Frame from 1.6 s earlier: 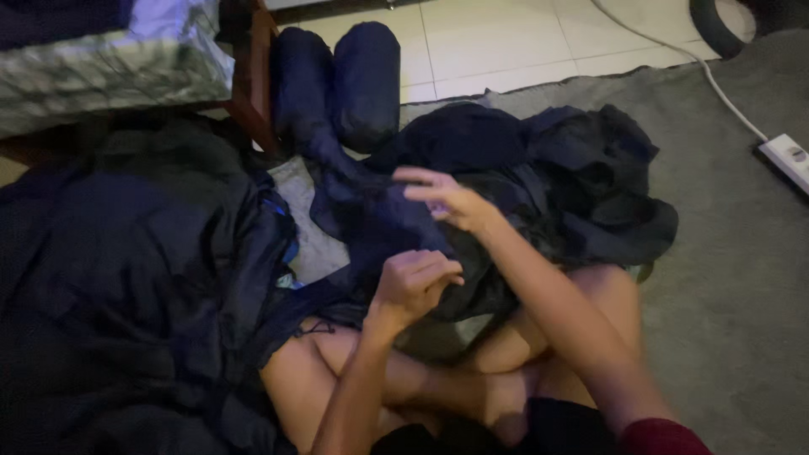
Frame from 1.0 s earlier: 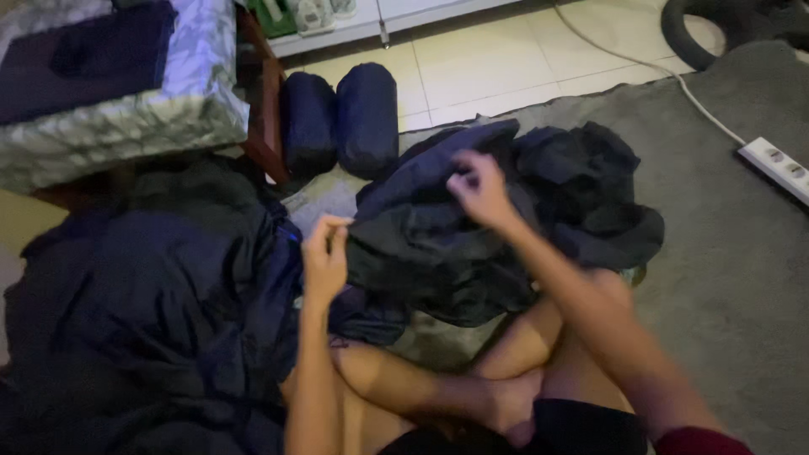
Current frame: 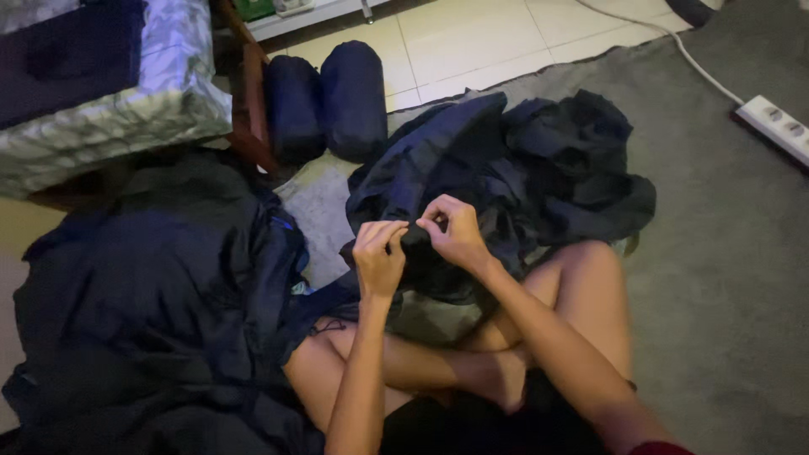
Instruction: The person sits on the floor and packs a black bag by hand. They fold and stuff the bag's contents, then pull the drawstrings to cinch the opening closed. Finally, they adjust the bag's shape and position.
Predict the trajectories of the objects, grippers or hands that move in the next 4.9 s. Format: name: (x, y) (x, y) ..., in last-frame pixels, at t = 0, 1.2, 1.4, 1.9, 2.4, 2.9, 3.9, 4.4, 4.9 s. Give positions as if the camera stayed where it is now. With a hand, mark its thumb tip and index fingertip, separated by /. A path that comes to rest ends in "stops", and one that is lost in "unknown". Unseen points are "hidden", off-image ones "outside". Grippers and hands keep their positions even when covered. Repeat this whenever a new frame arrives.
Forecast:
black fabric sheet: (480, 190) (481, 187) (480, 190) (469, 190) (471, 185) (466, 181) (468, 187) stops
left hand: (403, 225)/(407, 226) (413, 219)/(411, 210) (427, 234)/(426, 203) (430, 238)/(429, 218) (420, 230)/(405, 202) (422, 225)/(396, 192) (423, 220)/(392, 195) (418, 220)/(399, 206) (424, 220)/(422, 211)
right hand: (419, 224)/(422, 222) (431, 221)/(436, 215) (432, 227)/(435, 222) (443, 220)/(442, 220) (442, 228)/(449, 224) (448, 227)/(450, 201) (428, 223)/(434, 213) (425, 222)/(425, 216) (433, 212)/(431, 211)

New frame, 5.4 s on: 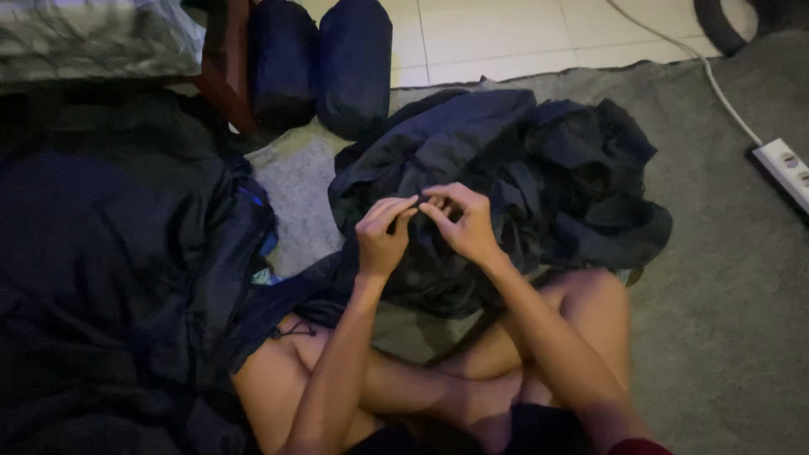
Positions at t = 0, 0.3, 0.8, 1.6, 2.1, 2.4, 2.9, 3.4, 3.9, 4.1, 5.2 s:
black fabric sheet: (480, 177) (477, 179) (479, 181) (479, 185) (480, 186) (481, 181) (483, 183) (483, 186) (482, 178) (484, 186) (476, 197)
left hand: (413, 205)/(417, 198) (420, 210)/(419, 204) (417, 213)/(418, 212) (430, 222)/(424, 214) (431, 223)/(428, 212) (413, 216)/(413, 214) (422, 210)/(422, 210) (422, 215)/(430, 209) (420, 215)/(422, 221) (423, 216)/(423, 220) (362, 203)/(367, 205)
right hand: (420, 205)/(425, 193) (425, 206)/(420, 201) (429, 211)/(425, 212) (431, 215)/(433, 201) (432, 217)/(439, 203) (457, 201)/(466, 194) (449, 205)/(458, 206) (434, 216)/(442, 215) (433, 213)/(455, 198) (411, 248)/(430, 191) (426, 235)/(400, 231)

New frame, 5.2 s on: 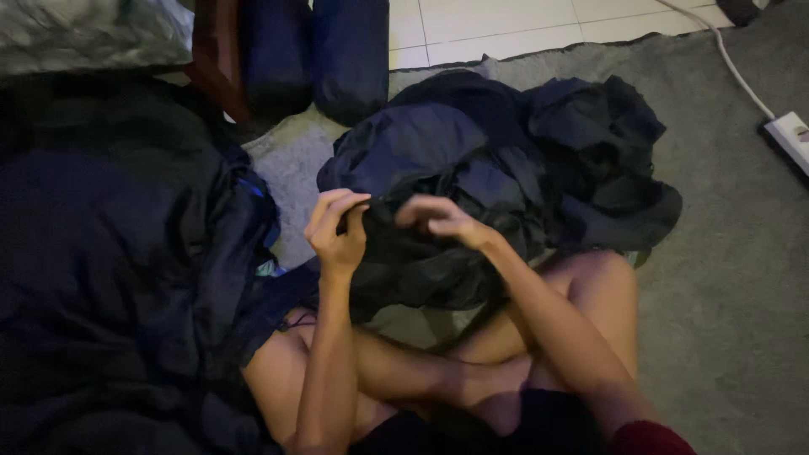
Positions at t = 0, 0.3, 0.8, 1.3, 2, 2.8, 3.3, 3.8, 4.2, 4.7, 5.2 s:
black fabric sheet: (480, 183) (481, 187) (461, 190) (475, 168) (466, 186) (475, 180) (478, 177) (479, 173) (476, 177) stops
left hand: (363, 194)/(368, 196) (357, 198)/(363, 203) (288, 203)/(299, 210) (361, 206)/(366, 209) (410, 222)/(401, 222) (419, 222)/(414, 217) (393, 210)/(396, 206) (404, 209)/(415, 210) (420, 205)/(422, 212) (423, 210)/(426, 208) (426, 213)/(432, 210)
right hand: (429, 223)/(402, 219) (416, 210)/(404, 239) (502, 146)/(540, 145) (442, 213)/(428, 197) (480, 182)/(476, 174) (424, 210)/(423, 215) (442, 201)/(436, 199) (444, 201)/(450, 196) (436, 211)/(437, 207) stops

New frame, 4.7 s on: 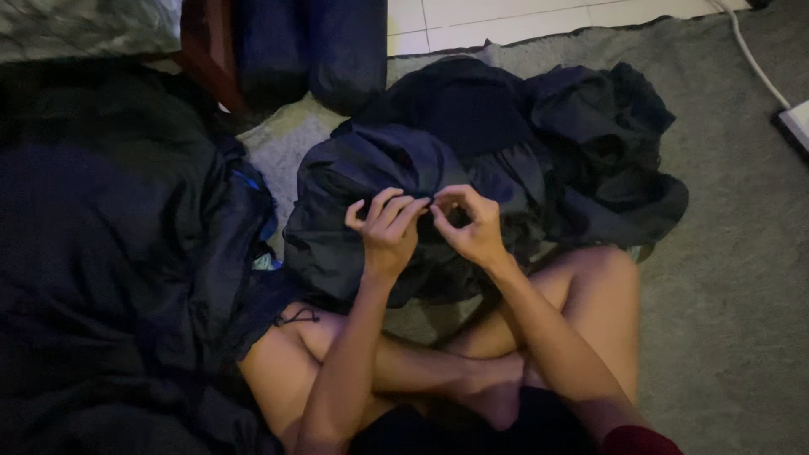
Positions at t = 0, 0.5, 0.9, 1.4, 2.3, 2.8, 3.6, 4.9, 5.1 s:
black fabric sheet: (474, 172) (474, 172) (475, 172) (474, 173) (483, 174) (483, 182) (465, 189) (468, 175) (452, 184)
left hand: (422, 204)/(425, 202) (425, 208)/(430, 205) (422, 207)/(428, 205) (435, 216)/(430, 207) (415, 213)/(434, 214) (314, 173)/(340, 171) (329, 187)/(357, 197) (341, 204)/(349, 216) (303, 215)/(331, 237)
right hand: (432, 207)/(435, 198) (437, 209)/(440, 197) (433, 209)/(440, 196) (436, 208)/(441, 198) (412, 241)/(437, 219) (415, 258)/(417, 188) (473, 194)/(478, 143) (434, 232)/(446, 214) (445, 214)/(456, 181)

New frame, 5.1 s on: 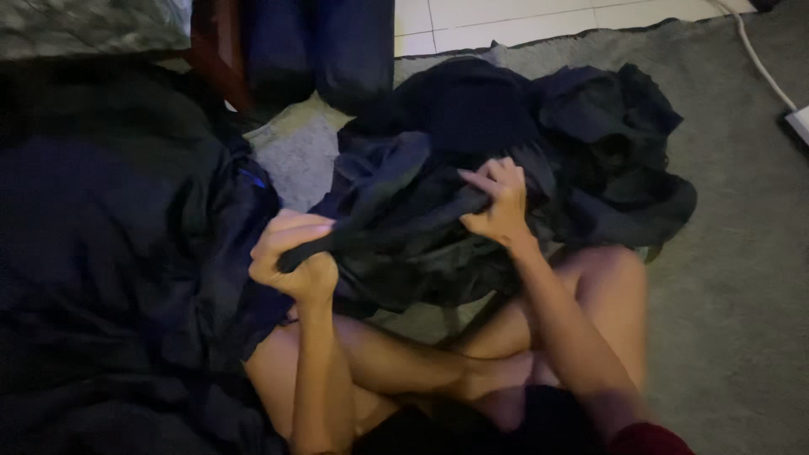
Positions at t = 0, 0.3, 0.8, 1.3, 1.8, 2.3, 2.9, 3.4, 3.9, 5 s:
black fabric sheet: (461, 183) (487, 174) (483, 179) (473, 184) (487, 186) (488, 181) (484, 186) (492, 166) (489, 178) (493, 179)
left hand: (315, 211)/(342, 234) (399, 215)/(403, 226) (341, 338)/(375, 327) (181, 284)/(182, 313) (353, 180)/(350, 190) (374, 190)/(375, 188) (363, 188)/(369, 192) (408, 206)/(398, 199) (422, 210)/(419, 207) (411, 207)/(414, 212)
right hand: (452, 214)/(463, 181) (432, 216)/(434, 160) (405, 189)/(405, 176) (541, 88)/(522, 53) (539, 132)/(532, 102) (406, 233)/(397, 214) (509, 186)/(504, 149) (468, 205)/(468, 186) (427, 208)/(424, 210) (435, 209)/(436, 212)

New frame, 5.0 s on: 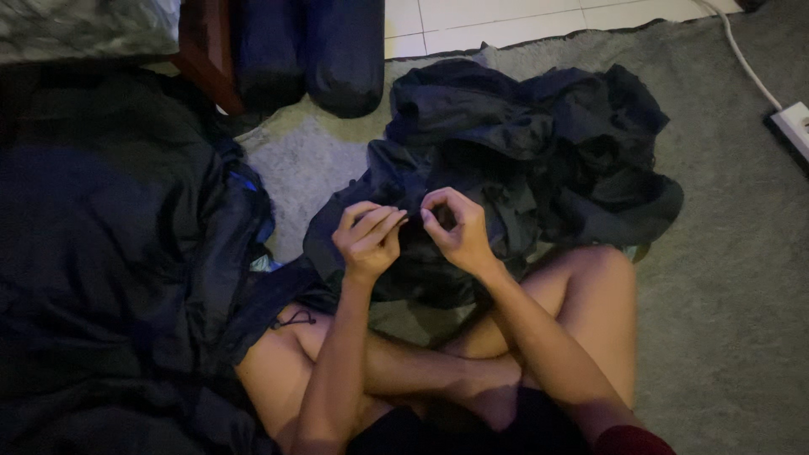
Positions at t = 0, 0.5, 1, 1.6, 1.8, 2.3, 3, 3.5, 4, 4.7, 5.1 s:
left hand: (400, 209)/(403, 213) (399, 208)/(401, 214) (404, 209)/(411, 215) (404, 209)/(406, 213) (397, 205)/(401, 209) (398, 203)/(399, 202) (392, 201)/(412, 201) (419, 198)/(424, 197) (395, 194)/(400, 197) (383, 200)/(400, 195) (328, 99)/(364, 76)
right hand: (424, 210)/(425, 213) (424, 210)/(425, 208) (416, 212)/(422, 213) (442, 192)/(441, 207) (433, 196)/(437, 207) (445, 184)/(445, 194) (433, 196)/(438, 201) (429, 199)/(434, 206) (445, 191)/(446, 199) (458, 214)/(459, 185) (575, 73)/(561, 69)

